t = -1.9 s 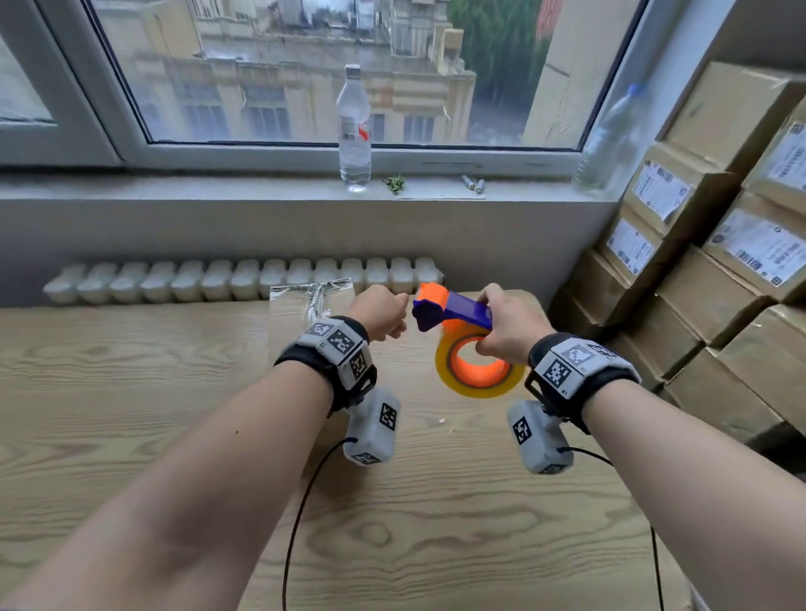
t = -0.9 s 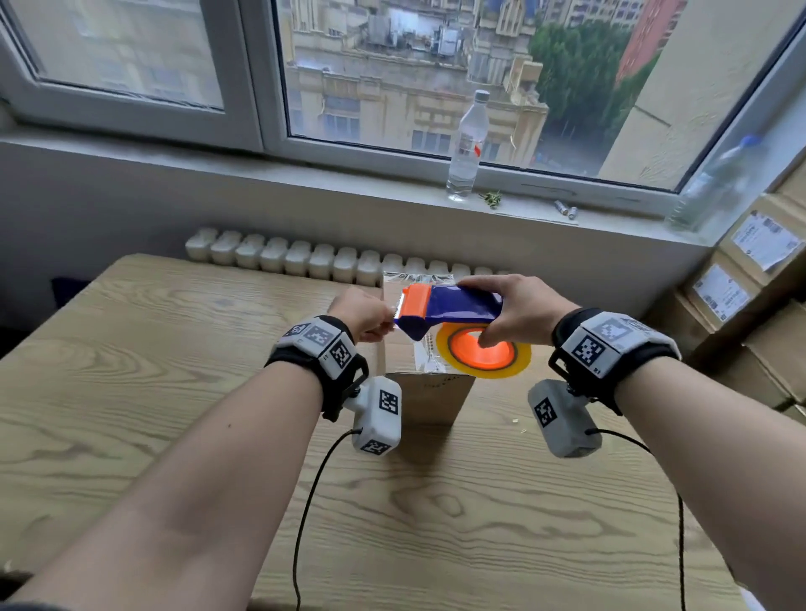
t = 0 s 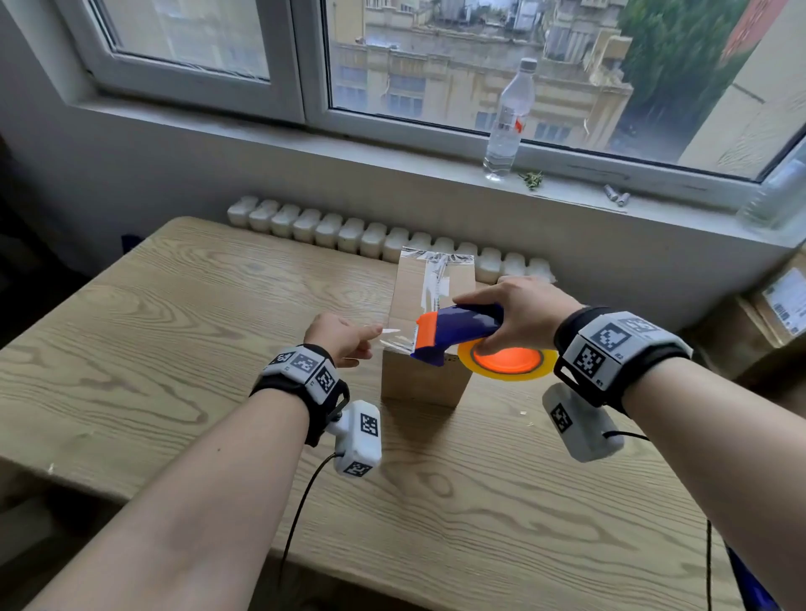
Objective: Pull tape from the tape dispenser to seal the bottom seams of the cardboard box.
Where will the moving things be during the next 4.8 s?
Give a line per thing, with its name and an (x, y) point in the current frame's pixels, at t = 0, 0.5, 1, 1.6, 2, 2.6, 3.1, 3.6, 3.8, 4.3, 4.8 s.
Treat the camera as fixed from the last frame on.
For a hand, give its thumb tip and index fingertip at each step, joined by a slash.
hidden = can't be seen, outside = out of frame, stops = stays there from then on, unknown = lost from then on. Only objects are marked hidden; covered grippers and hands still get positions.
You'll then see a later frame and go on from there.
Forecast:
blue and orange tape dispenser with tape roll: (486, 341) (482, 340) (472, 339) (482, 338) (549, 345) (554, 353) (554, 358) (607, 377) (583, 382) (562, 382) (554, 393)
left hand: (381, 325)/(362, 335) (382, 333)/(365, 345) (383, 339)/(374, 364) (403, 332)/(387, 350) (418, 333)/(399, 353) (424, 336)/(398, 327) (451, 346)/(388, 301) (455, 346)/(393, 303) (456, 347)/(396, 303) (458, 344)/(395, 303) (460, 341)/(399, 303)
right hand: (471, 345)/(447, 295) (468, 342)/(444, 295) (459, 338)/(434, 298) (478, 342)/(453, 307) (551, 353)/(507, 302) (554, 359)/(510, 314) (565, 367)/(518, 319) (626, 391)/(575, 330) (605, 396)/(552, 341) (576, 383)/(532, 356) (559, 399)/(566, 382)

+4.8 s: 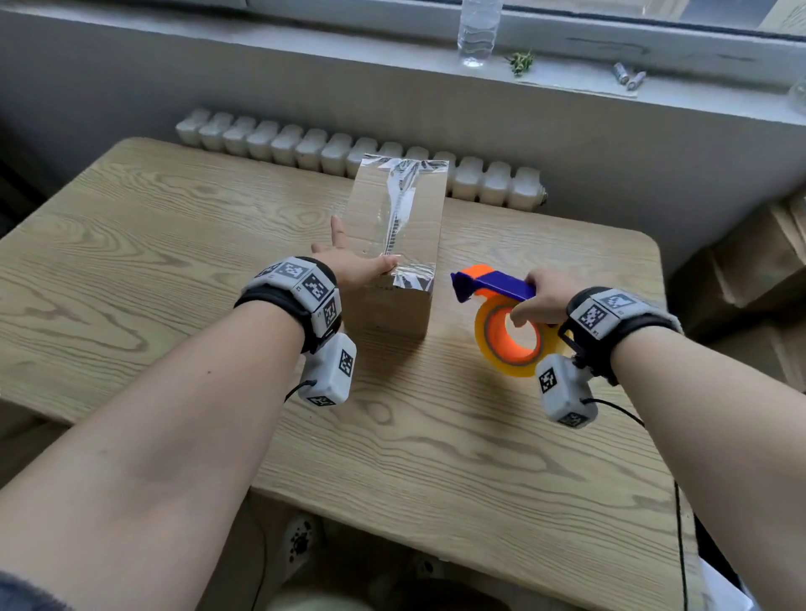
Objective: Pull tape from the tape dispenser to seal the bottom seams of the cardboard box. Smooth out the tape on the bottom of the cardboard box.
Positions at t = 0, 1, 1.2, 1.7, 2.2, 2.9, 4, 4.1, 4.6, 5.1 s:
blue and orange tape dispenser with tape roll: (504, 317) (488, 338) stops
left hand: (395, 259)/(330, 218) (364, 272)/(353, 227) (365, 278)/(343, 248) (333, 278)/(346, 242) (333, 285)/(350, 233) (329, 277)/(348, 236) (389, 225)/(369, 145) (391, 217)/(374, 142) (401, 169)/(371, 144) (325, 172)/(301, 185)
right hand: (511, 324)/(523, 305) (376, 267)/(400, 246) (363, 276)/(404, 261) (429, 271)/(405, 243) (427, 290)/(411, 237) (436, 274)/(410, 238) (386, 225)/(441, 174) (392, 211)/(445, 173) (415, 176)/(449, 156) (442, 202)/(471, 219)

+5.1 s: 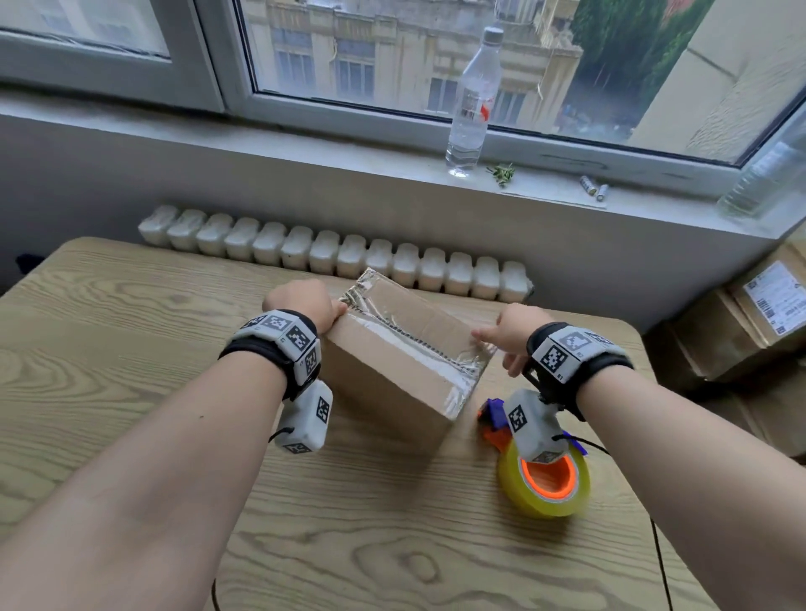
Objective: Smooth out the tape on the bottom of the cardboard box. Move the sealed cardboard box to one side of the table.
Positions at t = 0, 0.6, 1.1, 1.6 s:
taped brown cardboard box: (403, 353) (370, 306) stops
left hand: (342, 300)/(313, 312) (300, 300)/(293, 304) (472, 313)/(474, 291) (507, 384)/(503, 373)
right hand: (470, 330)/(497, 341) (442, 325)/(434, 301) (523, 355)/(509, 342) (547, 457)/(531, 434)

